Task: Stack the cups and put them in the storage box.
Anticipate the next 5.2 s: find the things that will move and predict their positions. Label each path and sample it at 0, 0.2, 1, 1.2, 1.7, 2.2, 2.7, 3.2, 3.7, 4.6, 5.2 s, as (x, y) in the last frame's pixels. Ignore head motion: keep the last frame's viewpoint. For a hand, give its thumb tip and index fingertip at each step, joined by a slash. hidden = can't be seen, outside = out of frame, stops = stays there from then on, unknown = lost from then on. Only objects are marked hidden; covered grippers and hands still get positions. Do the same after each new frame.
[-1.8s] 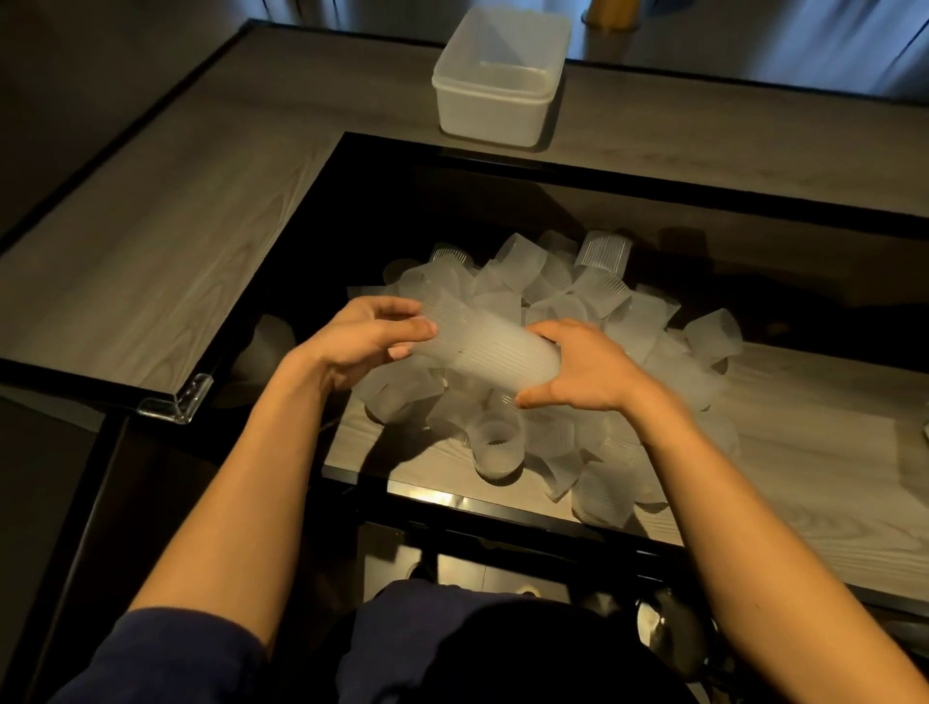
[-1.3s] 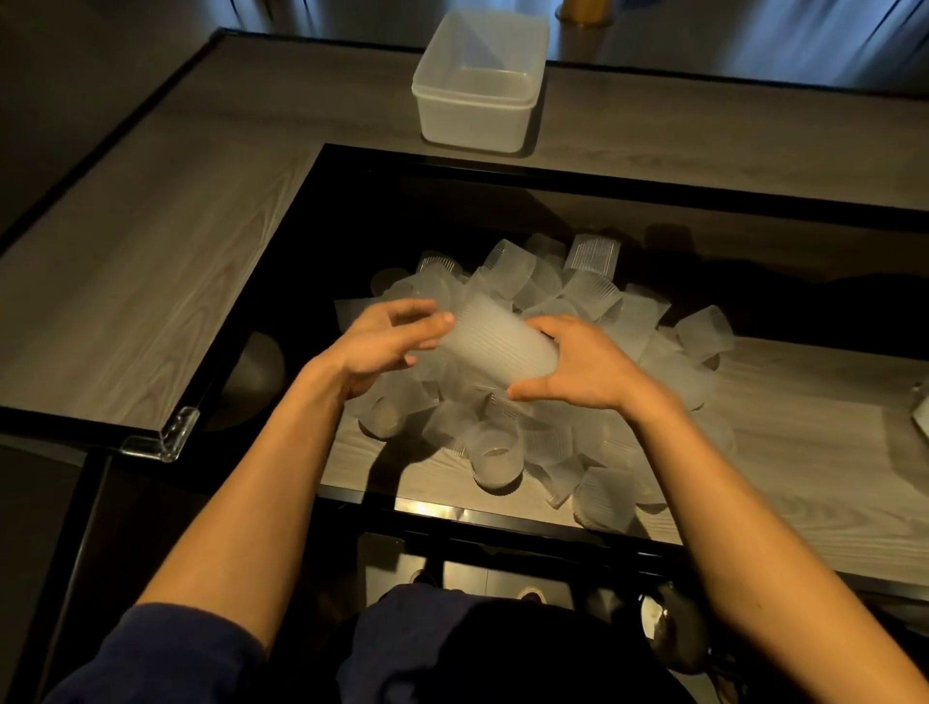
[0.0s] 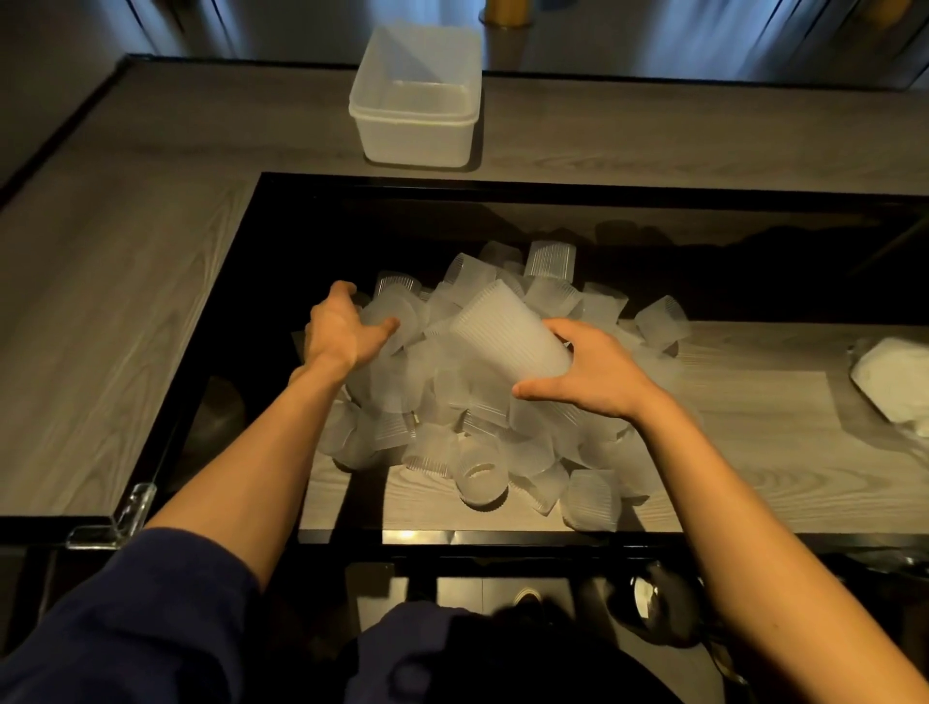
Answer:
stack of translucent ribbed cups: (511, 335) (507, 333) (492, 337) (503, 328) (526, 315) (591, 301) (636, 318) (650, 335) (617, 330) (584, 295) (592, 290)
translucent ribbed plastic cup: (382, 319) (370, 309) (411, 261) (444, 264) (499, 275) hidden hidden hidden hidden hidden hidden
translucent ribbed plastic cup: hidden hidden hidden hidden hidden hidden (526, 329) (524, 330) (539, 252) (564, 256) hidden
left hand: (395, 317)/(349, 285) (383, 306)/(339, 276) (397, 266)/(391, 251) (437, 284)/(426, 271) (487, 274)/(488, 269) (474, 313)/(454, 288) (537, 338)/(508, 293) (536, 351)/(512, 313) (543, 242)/(517, 259) (551, 232)/(557, 250) (474, 309)/(476, 242)
right hand: (513, 387)/(527, 331) (510, 385)/(522, 331) (495, 385)/(510, 326) (499, 379)/(517, 321) (516, 368)/(545, 314) (571, 350)/(609, 318) (615, 366)/(655, 337) (629, 381)/(670, 351) (600, 379)/(637, 338) (569, 346)/(609, 298) (578, 336)/(612, 301)

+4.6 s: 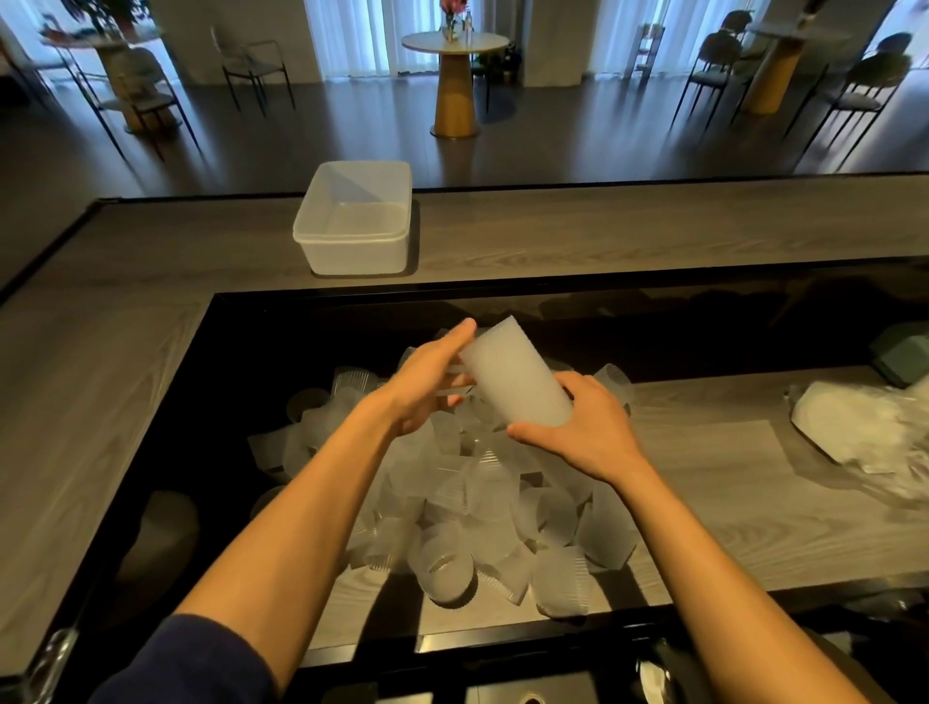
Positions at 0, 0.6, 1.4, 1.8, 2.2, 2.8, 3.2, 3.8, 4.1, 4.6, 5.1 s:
stack of translucent ribbed cups: (517, 377) (525, 372) (504, 378) (487, 379) (484, 395) (484, 393) (492, 391) (497, 393) (489, 400) (496, 398) (530, 390)
translucent ribbed plastic cup: hidden (423, 371) (410, 325) (450, 323) (439, 344) (446, 357) hidden hidden hidden hidden hidden
translucent ribbed plastic cup: hidden hidden hidden hidden hidden hidden (404, 404) (409, 373) (432, 346) (458, 359) hidden
left hand: (476, 327)/(487, 339) (424, 396)/(422, 334) (421, 321)/(404, 291) (449, 335)/(442, 331) (434, 356)/(438, 343) (435, 330)/(439, 347) (424, 424)/(381, 397) (414, 369)/(369, 360) (431, 349)/(433, 354) (446, 344)/(447, 359) (453, 441)/(455, 406)
right hand: (508, 428)/(542, 377) (515, 416)/(547, 378) (497, 424)/(527, 377) (480, 433)/(510, 385) (482, 451)/(508, 396) (485, 450)/(508, 397) (493, 448)/(521, 405) (499, 449)/(528, 406) (490, 455)/(517, 405) (497, 451)/(525, 407) (523, 444)/(557, 405)

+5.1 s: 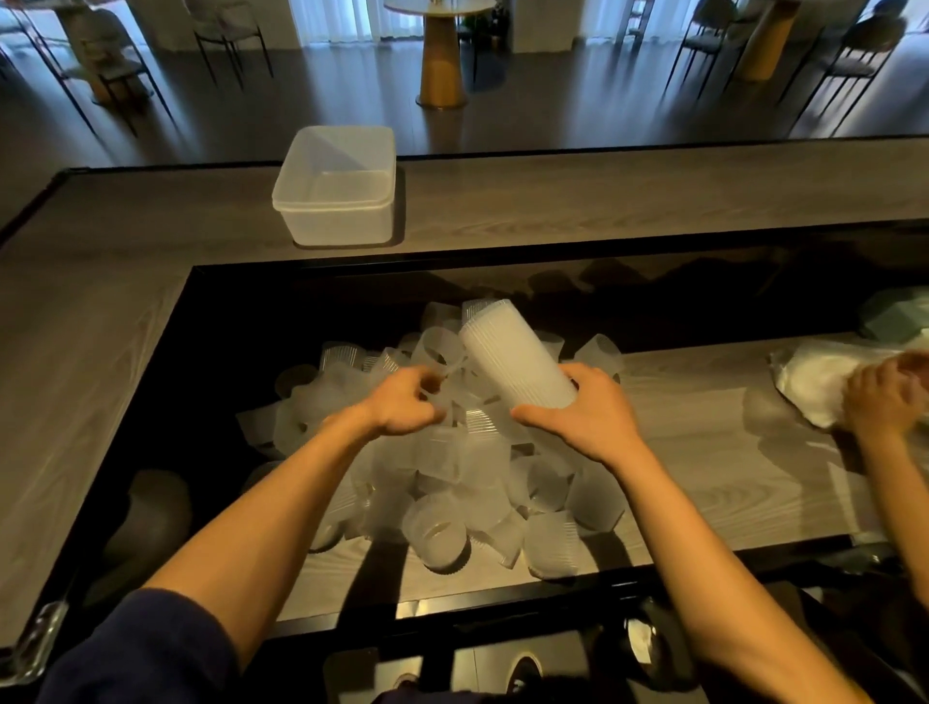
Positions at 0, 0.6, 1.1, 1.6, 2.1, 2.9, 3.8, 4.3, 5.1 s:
stack of translucent ribbed cups: (518, 360) (524, 377) (501, 376) (497, 367) (546, 376) (519, 389) (505, 381) (509, 384) (485, 380)
translucent ribbed plastic cup: hidden (443, 417) (404, 309) (463, 331) hidden hidden hidden hidden hidden
translucent ribbed plastic cup: hidden hidden hidden hidden (485, 432) (457, 330) hidden hidden hidden
translucent ribbed plastic cup: hidden hidden hidden hidden hidden hidden (410, 449) (415, 443) (419, 325)
left hand: (442, 413)/(443, 378) (445, 443)/(450, 387) (409, 310)/(404, 316) (457, 325)/(461, 334) (500, 462)/(480, 413) (452, 321)/(446, 329) (408, 420)/(407, 388) (412, 459)/(416, 407) (403, 318)/(411, 325)
right hand: (511, 413)/(545, 374) (519, 429)/(552, 390) (500, 430)/(529, 382) (495, 422)/(524, 373) (540, 431)/(575, 390) (523, 449)/(545, 398) (509, 436)/(536, 392) (512, 441)/(544, 399) (490, 438)/(516, 393)

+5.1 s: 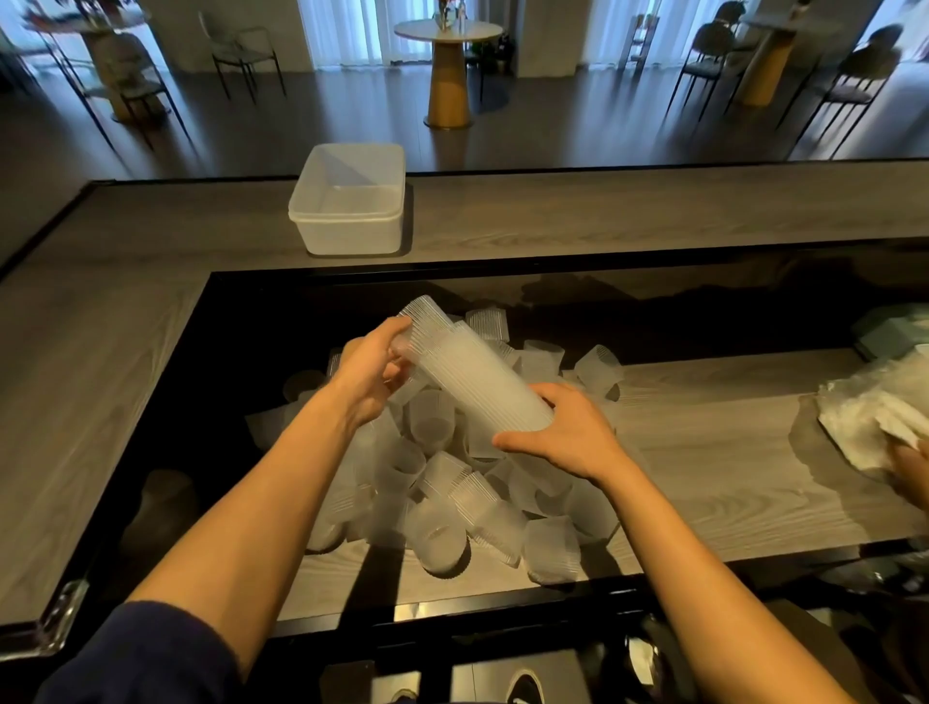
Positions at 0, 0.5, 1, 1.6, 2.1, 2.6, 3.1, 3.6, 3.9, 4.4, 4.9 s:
stack of translucent ribbed cups: (488, 383) (485, 392) (480, 414) (470, 423) (492, 418) (505, 427) (499, 434) (494, 434) (491, 432) (507, 415) (503, 412)
translucent ribbed plastic cup: (425, 329) (425, 339) (418, 367) (417, 388) hidden hidden hidden hidden hidden hidden hidden
translucent ribbed plastic cup: (437, 536) (437, 536) (437, 536) (437, 536) (437, 536) (441, 528) (399, 374) (415, 389) (436, 399) hidden hidden
left hand: (410, 322)/(418, 330) (417, 330)/(424, 346) (408, 369)/(410, 370) (413, 385)/(412, 392) (441, 461)/(430, 457) (452, 539)/(435, 480) (401, 379)/(399, 359) (413, 402)/(408, 375) (432, 405)/(435, 384) (462, 546)/(444, 489) (449, 556)/(439, 500)
right hand: (492, 439)/(517, 397) (489, 453)/(513, 407) (492, 474)/(509, 433) (489, 491)/(497, 441) (505, 480)/(522, 434) (519, 489)/(534, 445) (520, 498)/(528, 445) (524, 502)/(523, 438) (518, 498)/(516, 435) (530, 480)/(537, 434) (526, 475)/(530, 424)

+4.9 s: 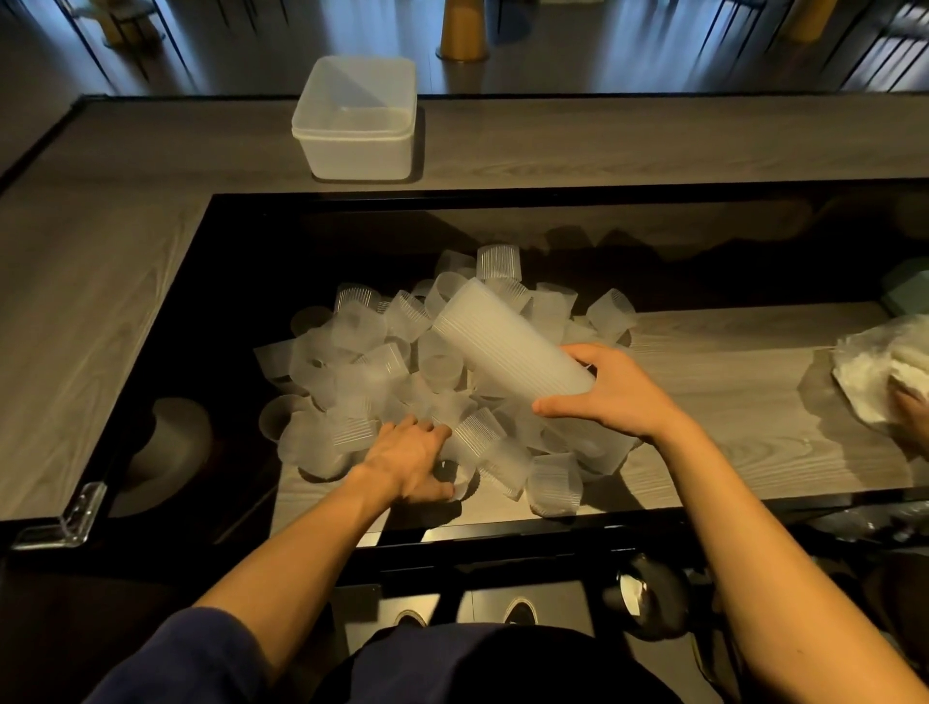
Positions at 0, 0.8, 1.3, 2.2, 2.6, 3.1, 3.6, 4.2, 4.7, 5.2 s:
stack of translucent ribbed cups: (514, 345) (507, 350) (486, 350) (480, 361) (480, 362) (462, 356) (473, 360) (457, 365) (457, 360) (482, 346)
translucent ribbed plastic cup: (449, 472) (379, 300) (428, 313) hidden hidden hidden hidden hidden hidden hidden
translucent ribbed plastic cup: (388, 459) (388, 459) (388, 459) (388, 459) (381, 504) (398, 509) (391, 488) (353, 328) (372, 308) hidden
left hand: (455, 485)/(446, 434) (359, 284)/(365, 300) (417, 302)/(422, 313) (371, 380)/(324, 354) (377, 390)/(335, 377) (426, 525)/(381, 482) (395, 479)/(387, 459) (357, 323)/(359, 322) (380, 321)/(374, 320) (374, 321)/(411, 346)
right hand: (535, 408)/(540, 359) (531, 411)/(535, 363) (516, 414)/(521, 362) (510, 419)/(514, 368) (510, 421)/(514, 374) (496, 418)/(498, 367) (505, 422)/(508, 372) (494, 422)/(492, 367) (493, 415)/(491, 361) (509, 409)/(517, 364)

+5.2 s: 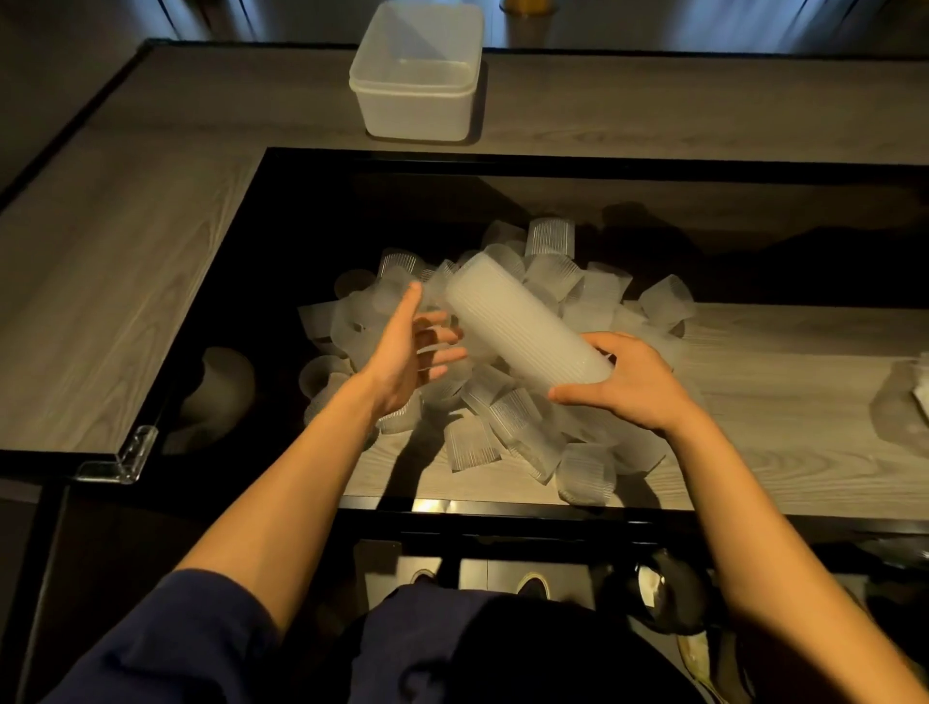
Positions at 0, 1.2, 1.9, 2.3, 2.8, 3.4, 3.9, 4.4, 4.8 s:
stack of translucent ribbed cups: (527, 325) (530, 375) (544, 341) (549, 348) (545, 352) (528, 352) (513, 352) (528, 349) (546, 348)
translucent ribbed plastic cup: (472, 441) (407, 337) hidden hidden hidden hidden hidden hidden hidden
translucent ribbed plastic cup: (447, 385) (447, 385) (447, 385) (447, 385) (440, 379) (401, 324) (445, 300) hidden hidden
left hand: (418, 291)/(453, 319) (409, 336)/(410, 302) (426, 355)/(415, 343) (460, 389)/(425, 349) (452, 376)/(416, 351) (385, 317)/(406, 336) (430, 317)/(439, 329) (424, 372)/(411, 353) (433, 361)/(410, 345)
right hand: (549, 394)/(563, 348) (566, 437)/(569, 386) (572, 406)/(583, 360) (579, 413)/(591, 361) (574, 417)/(585, 365) (561, 416)/(568, 369) (543, 415)/(553, 365) (556, 412)/(571, 363) (575, 417)/(591, 365)

